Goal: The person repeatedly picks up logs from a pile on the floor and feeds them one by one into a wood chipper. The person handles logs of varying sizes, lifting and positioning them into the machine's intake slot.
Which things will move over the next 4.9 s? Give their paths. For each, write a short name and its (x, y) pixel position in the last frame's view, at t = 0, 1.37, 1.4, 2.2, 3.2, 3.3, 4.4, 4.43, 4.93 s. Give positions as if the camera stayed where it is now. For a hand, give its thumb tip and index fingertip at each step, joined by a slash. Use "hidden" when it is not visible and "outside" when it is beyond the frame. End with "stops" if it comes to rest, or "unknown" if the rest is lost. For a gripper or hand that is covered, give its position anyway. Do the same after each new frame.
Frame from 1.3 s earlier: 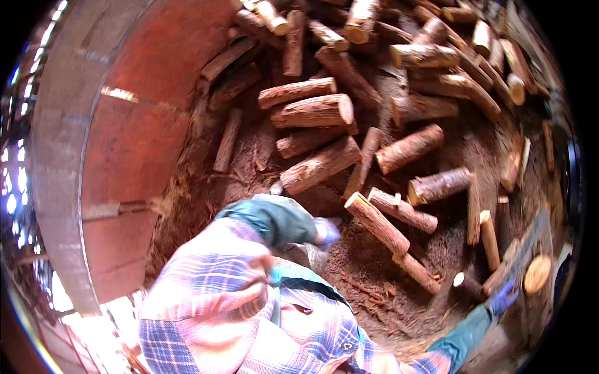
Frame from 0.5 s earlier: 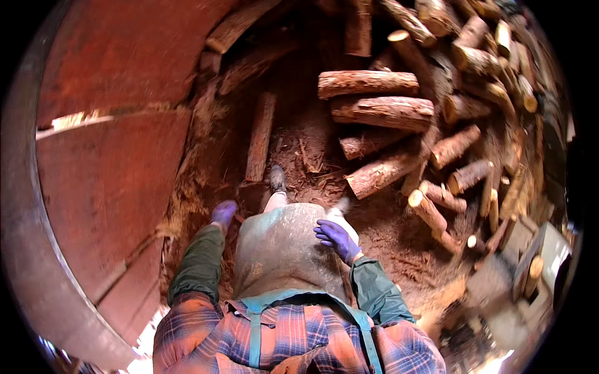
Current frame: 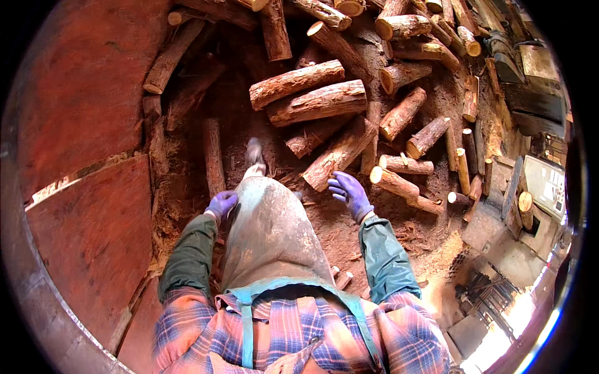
rough reddish bark log: (297, 84) (319, 78) (317, 80) (330, 111) (528, 200) (523, 217) hidden hidden hidden
left hand: (237, 195)/(238, 195) (310, 63)/(307, 72) (312, 65)/(307, 72) (317, 91)/(329, 108) (461, 201)/(461, 195) (425, 198)/(421, 193) (443, 214)/(437, 211) (440, 214)/(434, 210) (402, 205)/(399, 203)
right hand: (342, 176)/(335, 175) (323, 74)/(319, 86) (324, 75)/(317, 85) (335, 134)/(329, 141) (523, 206)/(522, 215) (513, 204)/(513, 216) (404, 269)/(396, 262) (401, 274)/(393, 267) (416, 245)/(409, 239)

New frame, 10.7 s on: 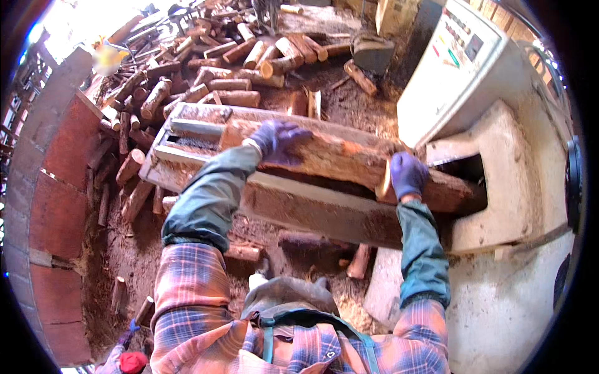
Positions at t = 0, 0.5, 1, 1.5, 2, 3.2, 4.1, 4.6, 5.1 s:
long reddish bark log: (435, 190) (445, 188) (423, 206) hidden hidden hidden hidden hidden hidden
split reddish log: (314, 154) (327, 153) (439, 178) stops
reddish log with stripped streak: (359, 261) (359, 261) (359, 261) (359, 261) (360, 258) (309, 324) (261, 159) (275, 144) (294, 149)
left hand: (299, 160)/(307, 134) (324, 164)/(322, 137) (279, 324)/(278, 319) (331, 293)/(328, 288) (356, 288)/(350, 283) (301, 335)/(308, 330) (366, 268)/(364, 255) (299, 316)/(297, 311) (296, 325)/(295, 322)
right hand: (398, 155)/(399, 161) (413, 153)/(416, 158) (345, 269)/(347, 257) (359, 261)/(373, 258) (359, 272)/(369, 268) (306, 317)/(299, 327) (268, 159)/(262, 130) (293, 159)/(301, 132) (314, 160)/(321, 141)

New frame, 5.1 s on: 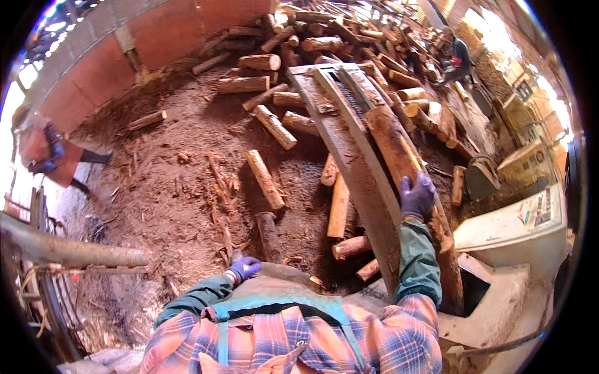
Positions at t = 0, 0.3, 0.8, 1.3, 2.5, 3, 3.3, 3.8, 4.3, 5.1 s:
reddish log with stripped streak: (402, 161) (406, 164) (428, 208) (424, 215) hidden hidden (435, 239) (435, 239) (435, 239) (438, 267)
dark brown log: (269, 237) (269, 237) (269, 237) (269, 237) (269, 237) (265, 245) (249, 232) (291, 137) (380, 130) (386, 141)
left hand: (261, 267)/(261, 266) (265, 272)/(264, 268) (234, 294)/(230, 292) (226, 247)/(226, 249) (279, 259)/(269, 260) (267, 247)/(263, 249) (243, 250)/(241, 240) (289, 208)/(272, 167) (344, 233)/(352, 223) (427, 208)/(430, 201)
right hand: (409, 178)/(422, 172) (420, 182)/(430, 183) (384, 120)/(404, 125) (385, 136)/(391, 136) (292, 254)/(289, 258) (270, 240)/(266, 246) (267, 228)/(255, 235) (293, 129)/(303, 112) (365, 114)/(379, 103) (436, 221)/(439, 223)

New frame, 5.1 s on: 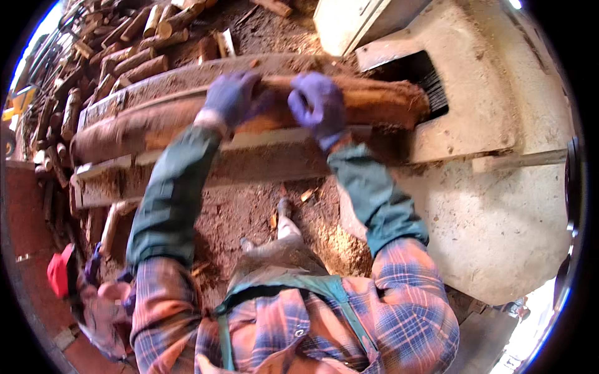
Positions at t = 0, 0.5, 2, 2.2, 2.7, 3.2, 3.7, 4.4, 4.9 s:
reddish log with stripped streak: (356, 101) (357, 85) hidden hidden hidden hidden hidden hidden hidden
knotty light bark log: (135, 204) (135, 204) (135, 204) (135, 204) (135, 204) (130, 249) (124, 300) (55, 173) (106, 146)
left hand: (268, 92)/(261, 80) (267, 65)/(266, 60) (152, 281)/(154, 278) (149, 261)/(147, 257) (151, 213)/(154, 210) (148, 248)/(154, 245) (142, 300)/(154, 295) (125, 250)/(123, 224) (179, 291)/(180, 285)
right hand: (295, 91)/(298, 86) (297, 68)/(303, 69) (86, 176)/(89, 169) (130, 249)/(131, 239) (148, 164)/(157, 162) (135, 234)/(145, 235) (132, 292)/(143, 297) (76, 165)/(60, 139) (140, 136)/(123, 110)

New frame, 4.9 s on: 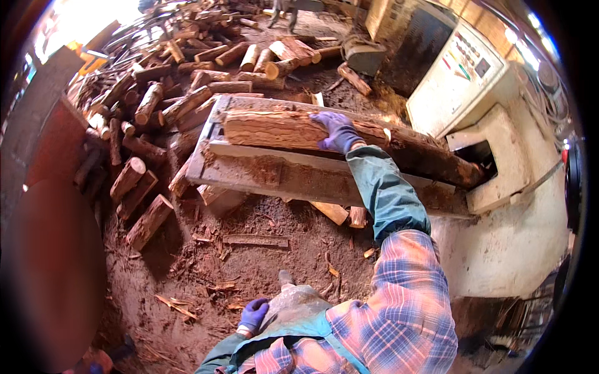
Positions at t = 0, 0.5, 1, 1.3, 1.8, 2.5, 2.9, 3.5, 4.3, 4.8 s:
knotty light bark log: (299, 131) (310, 128) (296, 138) (313, 135) (333, 130) (357, 136) (355, 132) (369, 128) (403, 150) (390, 186)
left hand: (268, 303)/(267, 298) (268, 322)/(267, 318) (332, 299)/(328, 294) (297, 296)/(292, 293) (311, 312)/(313, 311) (273, 307)/(270, 303) (295, 311)/(292, 308) (323, 301)/(319, 300) (331, 297)/(330, 296) (311, 297)/(306, 303)
right hand: (320, 142)/(313, 115) (328, 143)/(335, 109) (297, 145)/(302, 122) (319, 140)/(322, 120) (340, 131)/(343, 112) (357, 137)/(361, 117) (353, 143)/(357, 130) (379, 136)/(384, 116) (382, 157)/(385, 138) (304, 281)/(307, 274)

